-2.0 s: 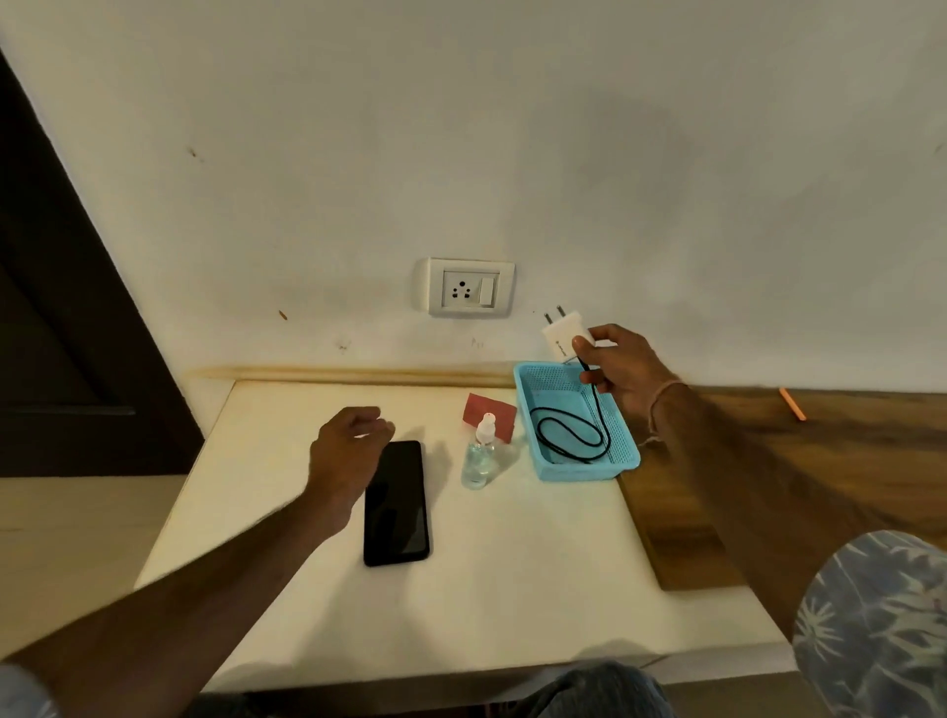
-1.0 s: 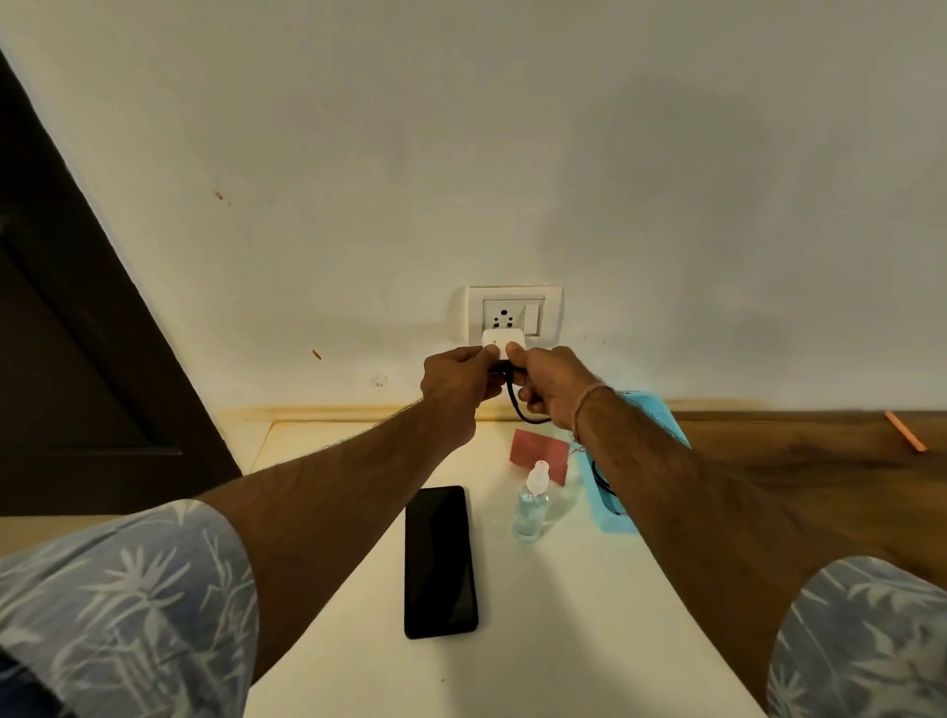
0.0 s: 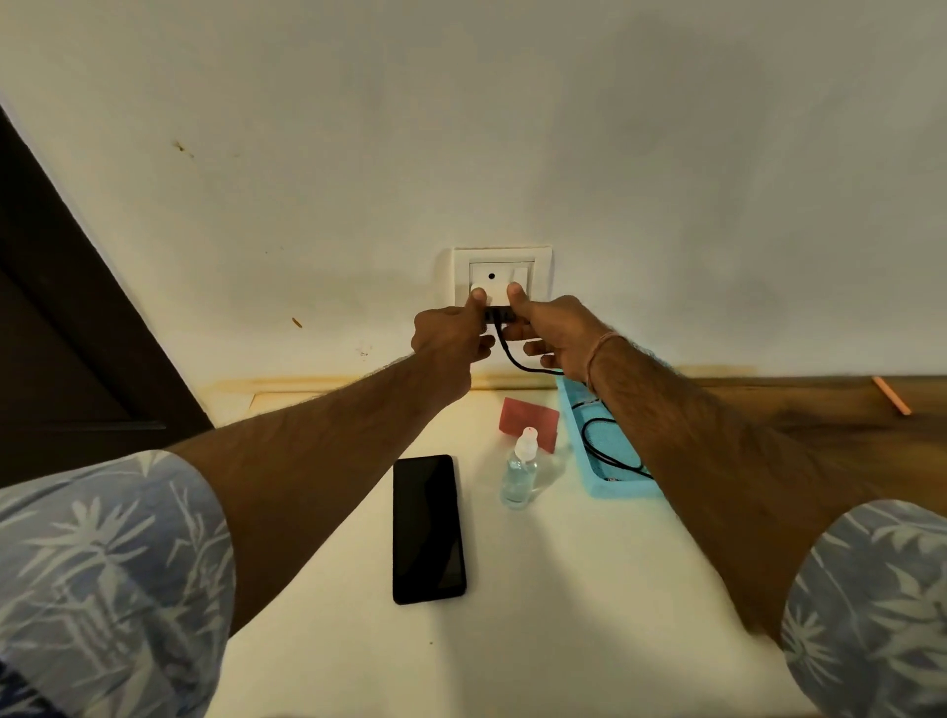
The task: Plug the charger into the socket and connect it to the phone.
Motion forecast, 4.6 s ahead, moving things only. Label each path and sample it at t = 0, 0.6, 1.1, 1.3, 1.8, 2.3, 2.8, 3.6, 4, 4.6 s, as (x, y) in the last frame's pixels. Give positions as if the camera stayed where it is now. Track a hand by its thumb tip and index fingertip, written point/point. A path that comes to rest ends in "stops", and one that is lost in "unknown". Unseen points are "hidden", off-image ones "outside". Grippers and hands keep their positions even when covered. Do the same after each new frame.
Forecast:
black charging cable: (595, 437) (606, 416) (666, 389) (689, 351) (603, 354) (647, 271) (611, 324) (557, 349) (572, 281) (434, 308)
left hand: (478, 291)/(477, 315) (438, 425)/(441, 431) (573, 400)/(584, 404) (697, 365)/(692, 362) (684, 265)/(691, 295) (487, 262)/(475, 311) (398, 262)/(398, 305) (370, 338)/(360, 373) (312, 292)/(300, 324) (263, 302)/(246, 316)
right hand: (513, 287)/(508, 319) (607, 409)/(603, 431) (680, 304)/(662, 325) (664, 234)/(639, 247) (714, 252)/(626, 211) (714, 279)/(691, 281) (664, 354)/(652, 311) (590, 343)/(585, 368) (590, 285)/(616, 293) (418, 346)/(445, 347)

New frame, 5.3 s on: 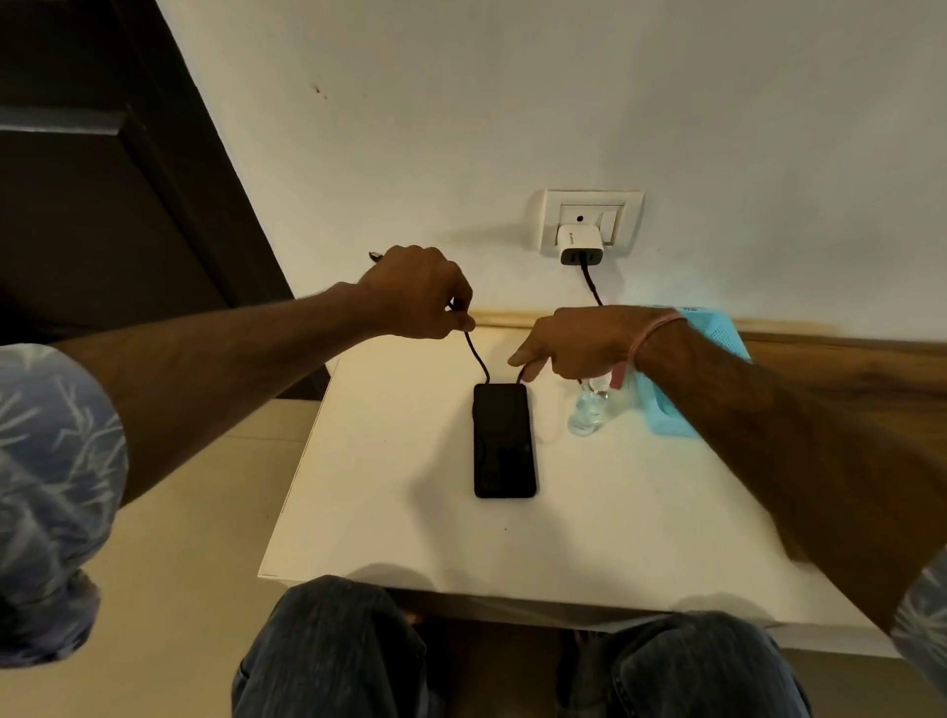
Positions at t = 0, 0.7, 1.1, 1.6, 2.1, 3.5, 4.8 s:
black charging cable: (522, 370) (608, 549) (607, 572) (617, 600) (614, 590) (632, 583) (521, 541)
black smartphone: (505, 440) (505, 440) (505, 440) (505, 440) (509, 444) (511, 411) (458, 356)
left hand: (477, 315)/(456, 310) (533, 402)/(515, 398) (565, 492)/(550, 484) (455, 462)/(520, 429) (472, 461)/(541, 443) (513, 446)/(516, 375) (458, 386)/(472, 343)
right hand: (567, 357)/(516, 361) (672, 491)/(616, 495) (548, 365)/(531, 406) (557, 441)/(549, 441) (561, 426)/(551, 429) (546, 412)/(548, 422) (525, 440)/(539, 397)

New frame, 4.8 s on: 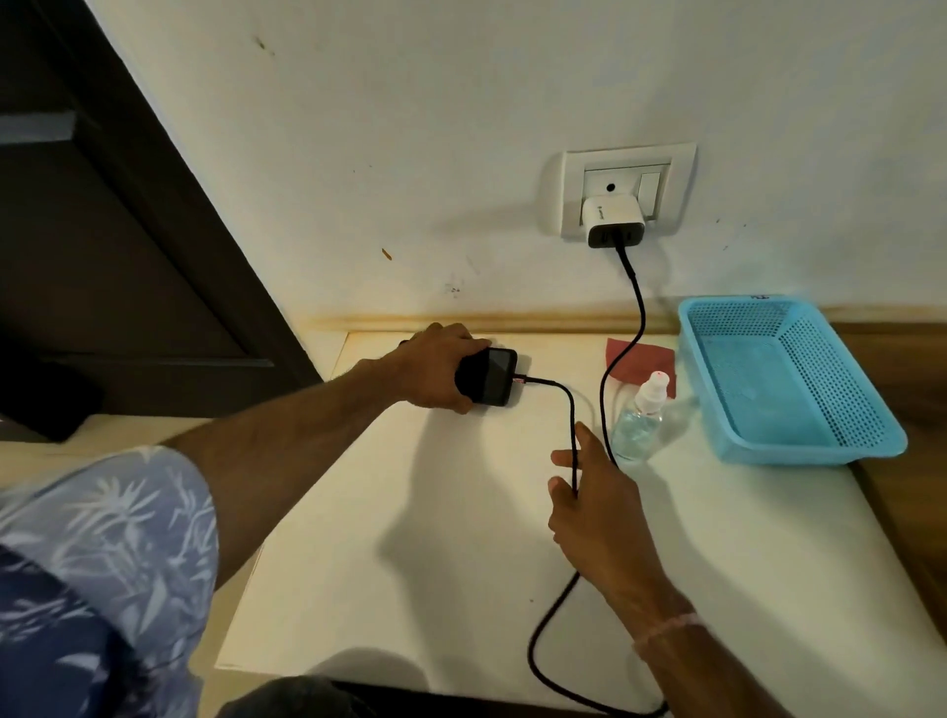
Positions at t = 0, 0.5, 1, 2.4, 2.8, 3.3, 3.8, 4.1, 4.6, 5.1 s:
black charging cable: (555, 610) (496, 534) (484, 533) (474, 463) (464, 436) stops
black smartphone: (466, 372) (453, 354) (442, 351) (424, 353) stops
left hand: (469, 407)/(485, 354) (458, 385)/(469, 334) (466, 385)/(463, 325) (456, 425)/(449, 371) (450, 445)/(450, 388) (374, 346)/(369, 342) (383, 351)/(393, 341) (395, 360)/(365, 333) (501, 485)/(490, 424) (497, 483)/(493, 433)
right hand: (553, 479)/(570, 421) (531, 462)/(548, 410) (521, 447)/(540, 405) (495, 436)/(507, 409) (501, 412)/(524, 395) (507, 351)/(500, 344) (500, 353)/(499, 343) (517, 315)/(517, 279) (669, 260)/(651, 207) (641, 238)/(623, 202)

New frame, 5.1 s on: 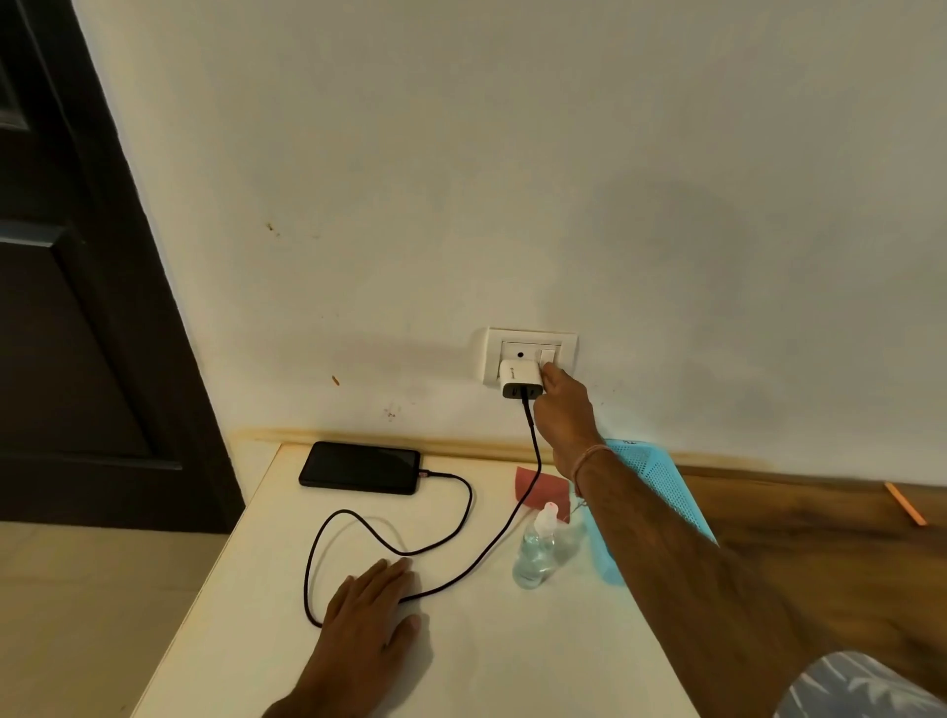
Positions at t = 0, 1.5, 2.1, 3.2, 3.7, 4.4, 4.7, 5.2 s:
black charging cable: (400, 554) (400, 554) (400, 554) (384, 555) stops
left hand: (413, 603)/(413, 552) (416, 611)/(413, 562) (327, 477)/(327, 457) (321, 487)/(283, 450) (320, 487)/(290, 453) (321, 488)/(289, 453) stops
right hand: (540, 395)/(529, 366) (487, 455)/(472, 427) (440, 471)/(434, 459) (420, 475)/(420, 469) (422, 476)/(420, 468) (421, 473)/(421, 465) (421, 473)/(422, 464) (423, 481)/(424, 465)

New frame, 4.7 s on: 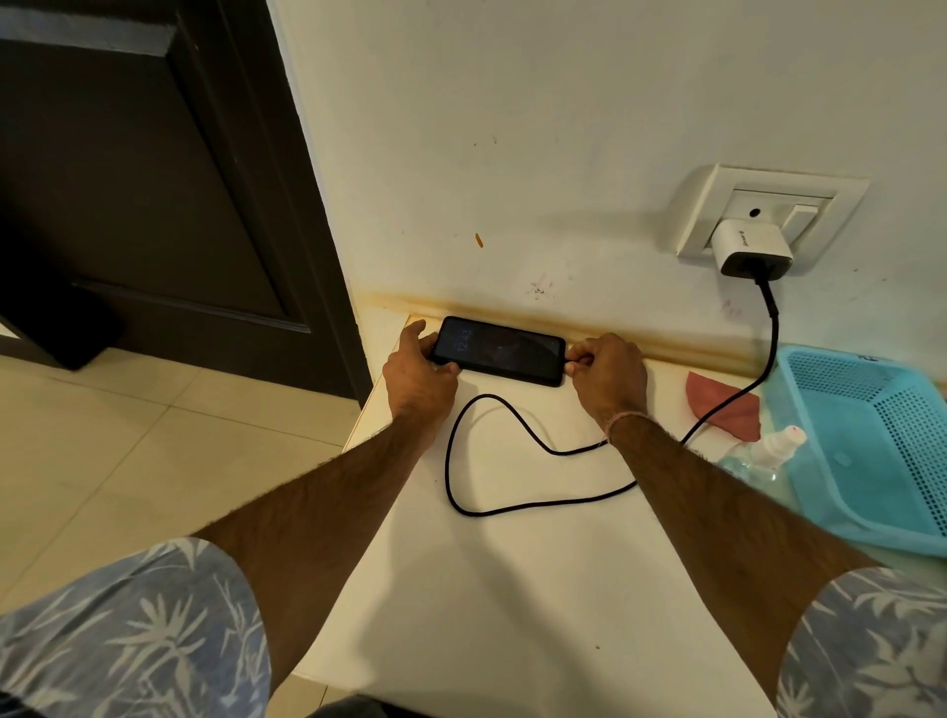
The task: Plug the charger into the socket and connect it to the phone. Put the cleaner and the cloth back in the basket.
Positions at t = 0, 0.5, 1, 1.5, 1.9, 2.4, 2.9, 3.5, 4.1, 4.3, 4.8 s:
black charging cable: (533, 450) (535, 450) (561, 468) stops
small clear spray bottle: (759, 460) (759, 460) (759, 460) (759, 460) (759, 460) (751, 470) (912, 378) (859, 369) (858, 386) stops
red cloth: (722, 406) (722, 406) (722, 406) (722, 406) (722, 406) (722, 406) (722, 406) (722, 406) (722, 406) (730, 406) (726, 440)
left hand: (456, 366)/(422, 325) (455, 374)/(427, 329) (451, 399)/(429, 347) (566, 425)/(540, 372) (716, 497)/(687, 439) (750, 502)/(718, 457) (909, 421)/(886, 387) (838, 404)/(816, 380) (796, 417)/(776, 406) (741, 473)/(751, 442) (731, 468)/(737, 447)
right hand: (569, 364)/(569, 354) (570, 373)/(571, 356) (578, 390)/(589, 353) (651, 421)/(662, 381) (795, 509)/(814, 494) (741, 498)/(762, 466) (907, 413)/(920, 387) (853, 391)/(858, 374) (870, 407)/(887, 376) (886, 416)/(910, 386) (884, 443)/(899, 428)

